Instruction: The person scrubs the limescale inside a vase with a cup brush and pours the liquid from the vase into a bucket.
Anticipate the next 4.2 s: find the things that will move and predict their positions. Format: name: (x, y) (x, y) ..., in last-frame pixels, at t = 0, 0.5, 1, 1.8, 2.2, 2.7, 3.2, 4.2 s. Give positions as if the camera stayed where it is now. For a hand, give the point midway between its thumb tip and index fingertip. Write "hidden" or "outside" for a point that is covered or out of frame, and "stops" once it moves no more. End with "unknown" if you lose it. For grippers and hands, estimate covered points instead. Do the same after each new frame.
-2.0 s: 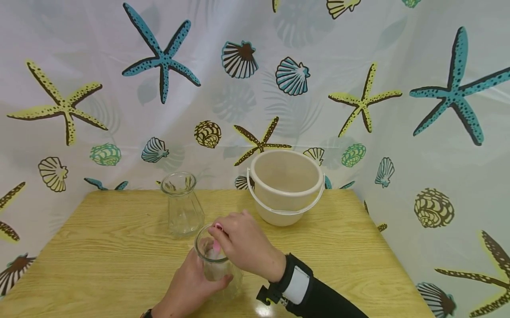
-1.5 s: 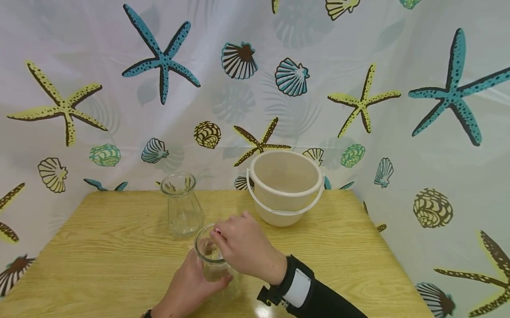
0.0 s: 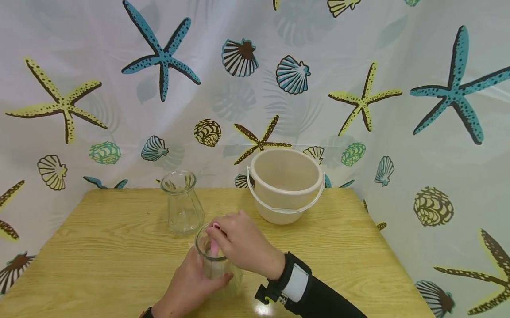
right hand: (214, 230) (218, 231) (216, 241) (211, 235) (216, 231) (212, 242) (211, 243) (217, 230)

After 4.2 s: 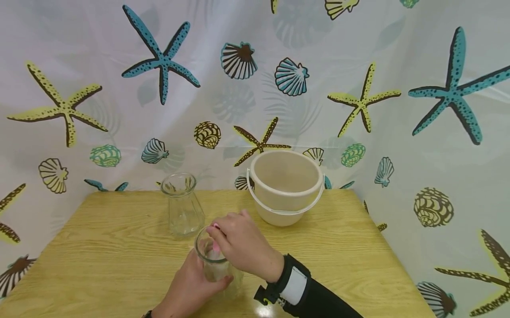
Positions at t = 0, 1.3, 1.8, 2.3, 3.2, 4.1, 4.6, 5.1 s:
right hand: (216, 232) (214, 243) (213, 243) (214, 235) (216, 233) (213, 245) (213, 238) (215, 232)

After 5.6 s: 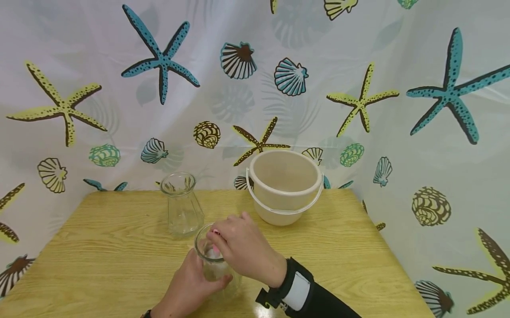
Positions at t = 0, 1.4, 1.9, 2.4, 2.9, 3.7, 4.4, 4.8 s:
clear glass vase: (216, 266) (216, 266) (215, 266) (216, 265) (216, 265) (216, 265) (221, 259) (227, 258)
pink-handled cup brush with white sponge: (217, 251) (211, 254) (213, 252) (218, 252) (216, 256) (215, 255) (225, 252) (232, 252)
right hand: (213, 234) (207, 238) (213, 234) (216, 233) (213, 241) (213, 242) (228, 234) (240, 233)

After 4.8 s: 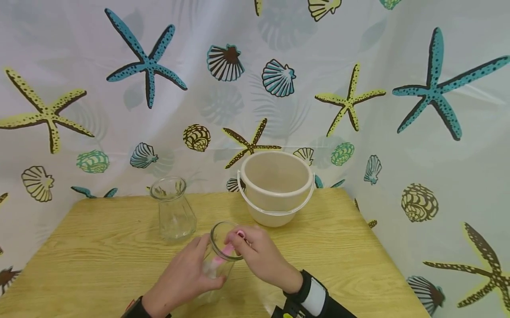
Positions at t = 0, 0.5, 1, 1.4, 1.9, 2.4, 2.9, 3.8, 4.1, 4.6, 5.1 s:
pink-handled cup brush with white sponge: (222, 256) (225, 258) (225, 257) (228, 252) (233, 244) (224, 258) (234, 247) (229, 256) (229, 253) (235, 242) (230, 250)
right hand: (230, 236) (235, 238) (237, 238) (246, 226) (256, 217) (234, 239) (253, 220) (237, 238) (239, 234) (254, 219) (239, 233)

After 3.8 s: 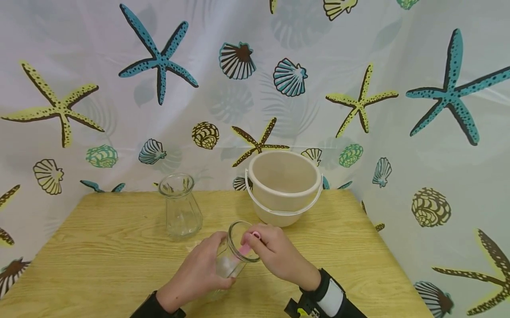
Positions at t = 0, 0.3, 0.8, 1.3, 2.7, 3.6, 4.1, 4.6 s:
pink-handled cup brush with white sponge: (238, 255) (239, 252) (245, 241) (239, 249) (236, 250) (242, 245) (234, 252) (234, 250)
right hand: (247, 237) (249, 233) (264, 218) (248, 233) (242, 236) (256, 233) (240, 242) (244, 237)

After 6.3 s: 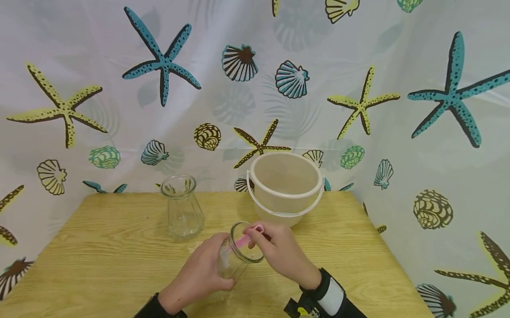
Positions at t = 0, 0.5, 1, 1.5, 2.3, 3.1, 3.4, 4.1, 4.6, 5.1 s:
pink-handled cup brush with white sponge: (236, 248) (245, 242) (237, 251) (232, 257) (236, 250) (233, 254) (235, 257) (235, 248) (233, 252) (236, 257)
right hand: (248, 229) (268, 217) (250, 231) (243, 238) (245, 233) (243, 238) (245, 238) (242, 234) (243, 237) (248, 236)

